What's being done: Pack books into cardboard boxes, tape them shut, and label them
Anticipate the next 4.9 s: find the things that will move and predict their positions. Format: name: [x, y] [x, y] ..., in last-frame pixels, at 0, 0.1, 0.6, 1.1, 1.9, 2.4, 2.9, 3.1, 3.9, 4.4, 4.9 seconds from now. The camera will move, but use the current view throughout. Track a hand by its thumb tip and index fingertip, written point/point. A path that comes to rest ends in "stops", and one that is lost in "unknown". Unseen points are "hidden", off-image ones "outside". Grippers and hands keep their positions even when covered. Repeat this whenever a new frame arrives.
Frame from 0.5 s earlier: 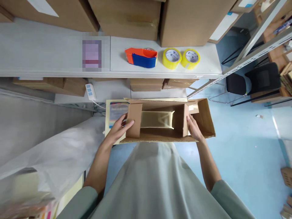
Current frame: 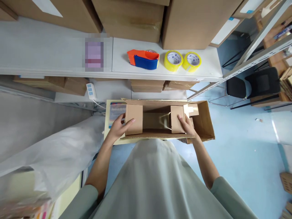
orange and blue tape dispenser: [144, 59] [144, 59] [144, 59] [144, 59] [144, 59] [144, 59] [144, 59] [144, 60] [145, 84] [142, 109] [145, 115]
left hand: [135, 119]/[131, 115] [128, 120]/[128, 113] [134, 130]/[132, 123] [140, 120]/[125, 97] [135, 119]/[134, 118] [132, 119]/[130, 115] [123, 100]/[125, 97] [116, 77]/[120, 74] [93, 94]/[95, 85] [94, 109]/[102, 105] [94, 116]/[105, 118]
right hand: [179, 115]/[176, 113] [182, 117]/[181, 111] [185, 130]/[182, 120] [183, 120]/[187, 107] [181, 115]/[179, 113] [180, 118]/[177, 112] [170, 92]/[169, 86] [141, 66]/[147, 56] [135, 93]/[144, 81] [121, 124]/[139, 102] [129, 129]/[144, 111]

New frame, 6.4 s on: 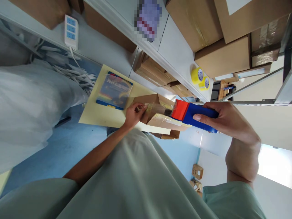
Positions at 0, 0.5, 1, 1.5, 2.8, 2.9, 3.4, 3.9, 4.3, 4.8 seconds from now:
narrow cardboard box with white labels: [159, 113] [160, 116] [160, 112] [162, 113] [159, 113] [153, 112] [154, 111] [155, 110] [170, 114] [173, 116]
orange and blue tape dispenser: [194, 115] [190, 117] [195, 118] [187, 119] [204, 123] [205, 124] [187, 121] [193, 117] [198, 112] [191, 68]
left hand: [148, 105]/[144, 107] [159, 121]/[165, 106] [155, 112]/[155, 108] [155, 113]/[156, 107] [151, 106]/[145, 111] [146, 105]/[140, 109] unknown
right hand: [191, 116]/[204, 120] [188, 118]/[200, 120] [191, 118]/[207, 123] [183, 118]/[191, 123] unknown

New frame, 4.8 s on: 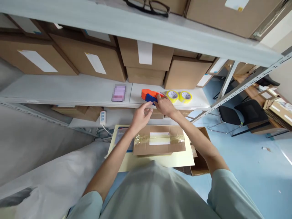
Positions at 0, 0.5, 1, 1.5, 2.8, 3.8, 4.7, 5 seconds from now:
narrow cardboard box with white labels: [159, 140] [159, 140] [160, 139] [160, 140] [161, 144] [161, 140] [166, 141] [162, 141]
left hand: [155, 108]/[154, 101] [139, 119]/[139, 115] [144, 138]/[138, 140] [140, 139]/[135, 147] [145, 135]/[143, 138] [132, 143]/[134, 148] [150, 154]/[140, 148] [150, 153]/[135, 142]
right hand: [155, 102]/[157, 97] [155, 101]/[155, 97] [178, 136]/[183, 133] [181, 136]/[179, 135] [179, 137]/[178, 140] [185, 144]/[187, 150] [190, 137]/[192, 143] [185, 138]/[183, 139]

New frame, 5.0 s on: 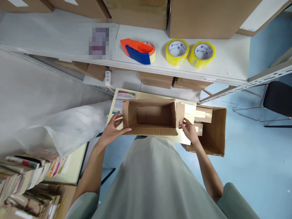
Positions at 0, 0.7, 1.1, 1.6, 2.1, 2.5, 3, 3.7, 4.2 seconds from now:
narrow cardboard box with white labels: [152, 117] [152, 109] [151, 115] stops
blue book in plastic sleeve: [121, 102] [121, 102] [121, 102] [123, 104] [116, 103] [66, 91] [89, 107] [149, 119] [151, 117]
left hand: [131, 127]/[120, 111] [114, 113]/[119, 104] [114, 108]/[114, 105] [123, 108]/[118, 104] [114, 104]/[113, 104] [59, 97]/[61, 91] [87, 97]/[98, 89] [145, 113]/[151, 111] [141, 117]/[148, 111]
right hand: [180, 121]/[180, 119] [182, 119]/[194, 117] [135, 110]/[153, 101] [104, 117]/[117, 106] [106, 116]/[120, 108] [106, 111]/[116, 99] [108, 122]/[70, 89] [163, 118]/[158, 114] [167, 118]/[164, 116]

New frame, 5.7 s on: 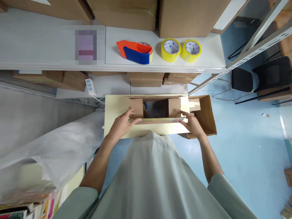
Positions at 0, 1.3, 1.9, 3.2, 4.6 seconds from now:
narrow cardboard box with white labels: [155, 111] [153, 108] [144, 108] [139, 115] [139, 115]
orange and blue tape dispenser: [136, 52] [136, 52] [136, 52] [137, 56] [105, 115]
left hand: [140, 118]/[135, 108] [131, 110]/[132, 103] [121, 112]/[124, 105] [84, 84]/[89, 85] [86, 111]/[99, 113]
right hand: [176, 118]/[177, 111] [174, 108]/[175, 106] [166, 106]/[168, 105] [132, 62]/[143, 56] [104, 124]/[121, 111]

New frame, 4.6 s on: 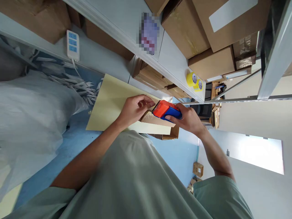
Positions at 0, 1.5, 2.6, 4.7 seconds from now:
narrow cardboard box with white labels: [156, 116] [150, 112] [159, 112] [164, 110]
orange and blue tape dispenser: [167, 111] [166, 112] [175, 115] [175, 116]
left hand: [157, 103]/[153, 105] [141, 112]/[136, 101] [141, 111]/[145, 104] [144, 102]/[143, 104]
right hand: [164, 117]/[171, 110] [162, 111]/[177, 116] [170, 115]/[179, 118] [173, 117]/[174, 118]

